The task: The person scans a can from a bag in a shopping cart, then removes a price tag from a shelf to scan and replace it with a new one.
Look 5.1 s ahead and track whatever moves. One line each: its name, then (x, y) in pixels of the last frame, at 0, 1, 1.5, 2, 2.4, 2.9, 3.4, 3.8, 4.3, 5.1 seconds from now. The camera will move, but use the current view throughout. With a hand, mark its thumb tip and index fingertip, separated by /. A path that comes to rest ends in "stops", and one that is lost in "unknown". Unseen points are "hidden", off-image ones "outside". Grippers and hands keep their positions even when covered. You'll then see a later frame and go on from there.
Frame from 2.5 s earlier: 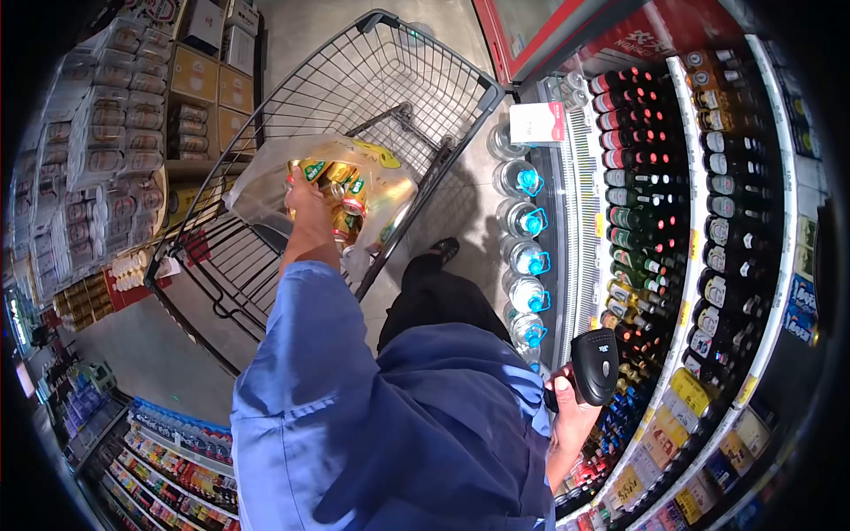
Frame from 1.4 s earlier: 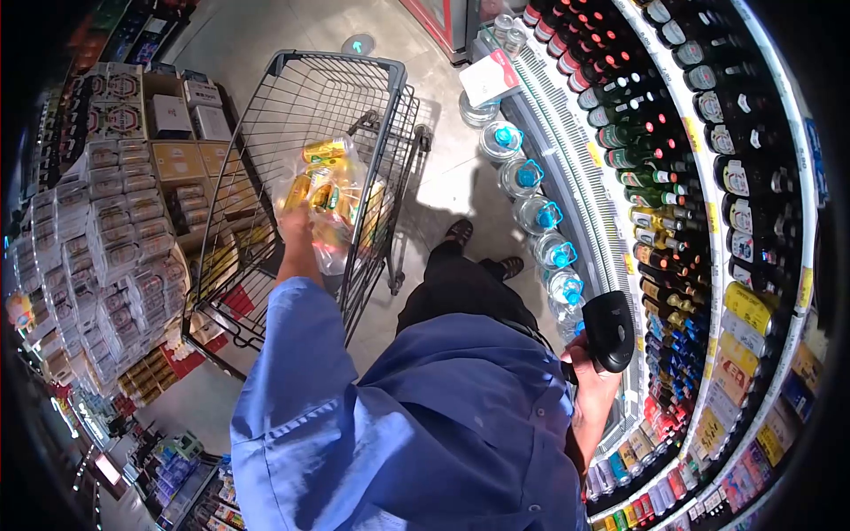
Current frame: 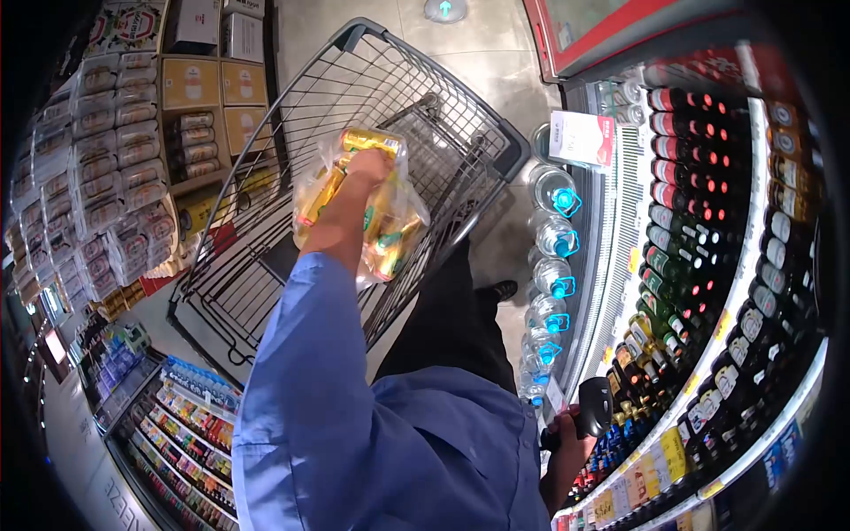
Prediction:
black handheld barcode scanner: (592, 406) (581, 379) (569, 386) (558, 387) (572, 346) (569, 344) (582, 333) (592, 318) (580, 291) (551, 281)
clear plastic bag of gold cans: (360, 206) (355, 214) (363, 211) (369, 209) (374, 193) (365, 205) (356, 219) (364, 213) (346, 230) (345, 222)
left hand: (394, 164)/(382, 161) (362, 228)/(357, 231) (331, 193)/(315, 180) (335, 206)/(332, 207) (359, 205)/(357, 209) (345, 209)/(351, 212) (321, 252)/(321, 256) (347, 241)/(340, 235) (338, 287)/(307, 267) (450, 301)/(424, 255)
right hand: (565, 415)/(574, 409) (547, 392)/(561, 384) (537, 398)/(550, 389) (527, 402)/(538, 392) (544, 377)/(553, 367) (544, 366)/(551, 365) (559, 357)/(563, 351) (567, 342)/(573, 340) (566, 316)/(566, 322) (546, 319)/(561, 311)

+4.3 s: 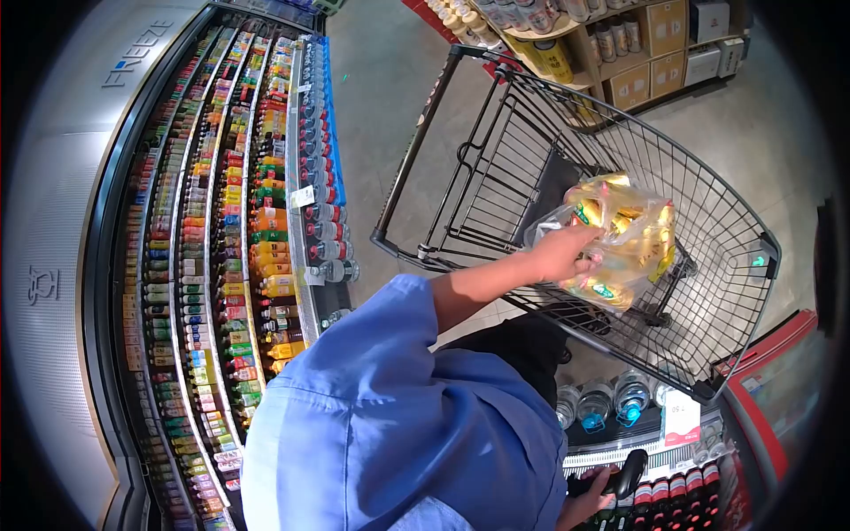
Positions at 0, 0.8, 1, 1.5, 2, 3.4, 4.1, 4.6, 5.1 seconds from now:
black handheld barcode scanner: (630, 474) (635, 453) (636, 454) (537, 507) (412, 492) (368, 463) (373, 466) (375, 464) (379, 454)
wire shopping cart: (584, 226) (584, 226) (580, 234) (628, 231) (612, 455) stops
left hand: (592, 269)/(603, 231) (600, 377)/(630, 343) (593, 378)/(623, 349) (616, 371)/(647, 353) (506, 528)/outside outside outside unknown
right hand: (608, 471)/(601, 472) (612, 462)/(608, 465) (612, 460)/(610, 463) (519, 497)/(525, 495) (405, 481)/(410, 478) (373, 463)/(379, 456) (381, 470)/(383, 463) (383, 466)/(386, 459) (387, 454)/(391, 446)

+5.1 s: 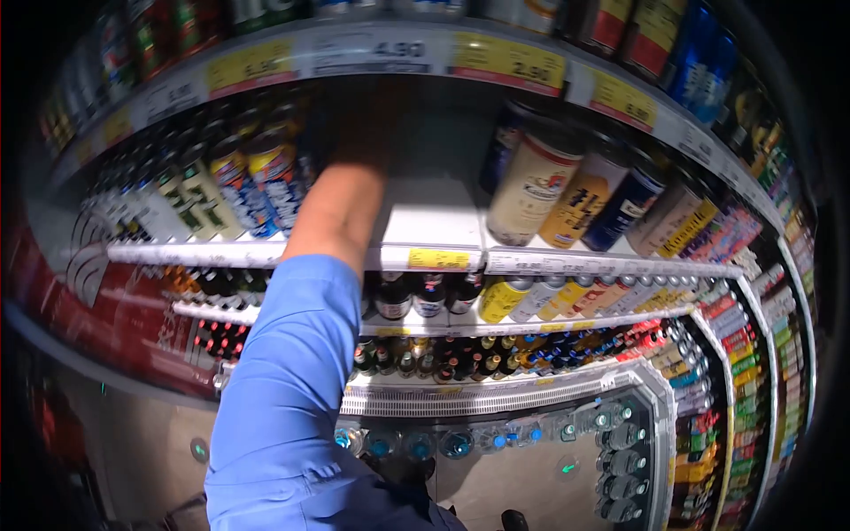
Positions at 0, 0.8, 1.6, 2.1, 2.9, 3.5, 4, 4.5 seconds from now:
black handheld barcode scanner: (513, 522) (520, 478) outside outside outside outside outside outside
gold beer can: hidden (294, 338) (250, 485) (263, 509) (282, 525) outside outside outside
left hand: (418, 105)/(417, 81) (222, 361)/(207, 326) (193, 467)/(212, 455) (206, 493)/(218, 481) (228, 522)/(238, 509) outside outside outside/(292, 529)
right hand: (494, 530)/(493, 530) (503, 496)/(507, 489) outside outside outside outside outside outside

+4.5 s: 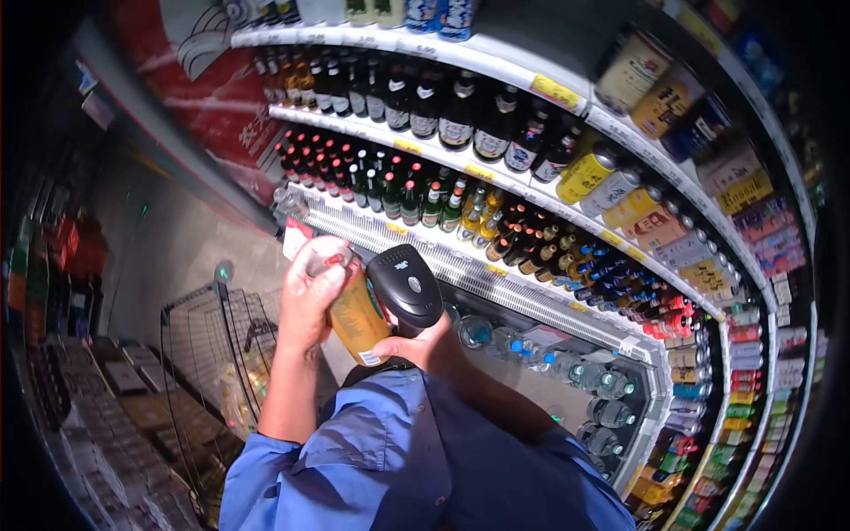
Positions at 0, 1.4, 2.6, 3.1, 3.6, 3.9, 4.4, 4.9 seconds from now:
black handheld barcode scanner: (405, 287) (343, 364) (307, 382) (319, 384) (306, 390) (323, 383) (433, 334) (531, 322)
clear plastic bag of gold cans: (244, 394) (244, 394) (261, 397) (272, 396) (270, 399) (275, 397) (275, 397) hidden
gold beer can: (356, 315) (209, 409) hidden hidden hidden hidden hidden hidden
left hand: (341, 270)/(342, 243) (169, 413)/(179, 403) (251, 400)/(240, 403) (260, 409)/(238, 402) (251, 414)/(235, 411) (205, 378)/(192, 373) (347, 158)/(349, 140) (542, 69)/(546, 67)
right hand: (374, 353)/(382, 297) (345, 398)/(344, 382) (309, 410)/(313, 396) (319, 413)/(323, 397) (307, 420)/(312, 392) (323, 411)/(336, 383) (426, 367)/(433, 327) (520, 346)/(529, 320)

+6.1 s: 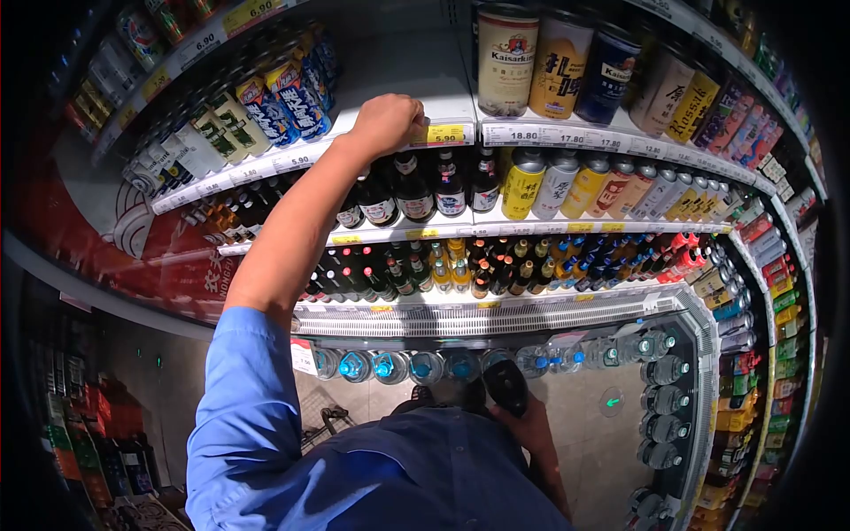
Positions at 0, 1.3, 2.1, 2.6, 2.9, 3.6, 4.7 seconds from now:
left hand: (416, 129)/(414, 125) (411, 126)/(418, 124) (455, 126)/(463, 120) (383, 139)/(389, 132) (379, 146)/(384, 135) (396, 127)/(396, 123) (398, 127)/(393, 124)

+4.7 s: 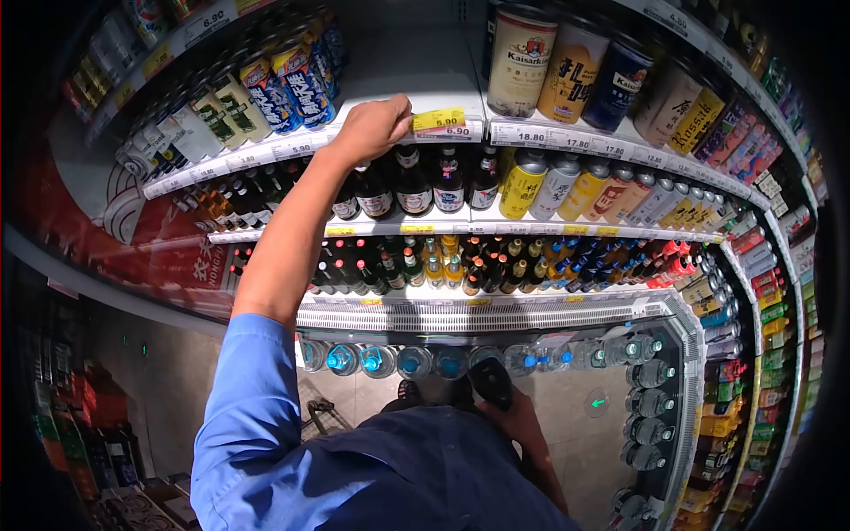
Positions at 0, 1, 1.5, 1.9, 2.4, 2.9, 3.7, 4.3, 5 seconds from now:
black handheld barcode scanner: hidden (489, 382) (489, 374) (485, 368) (482, 375) (482, 373) (479, 375) (462, 306) (352, 149)
left hand: (406, 120)/(401, 116) (418, 127)/(412, 121) (414, 126)/(408, 121) (418, 127)/(411, 124) (419, 123)/(415, 120) (411, 119)/(413, 114) (339, 122)/(348, 119) (318, 145)/(323, 133) (311, 151)/(320, 139)

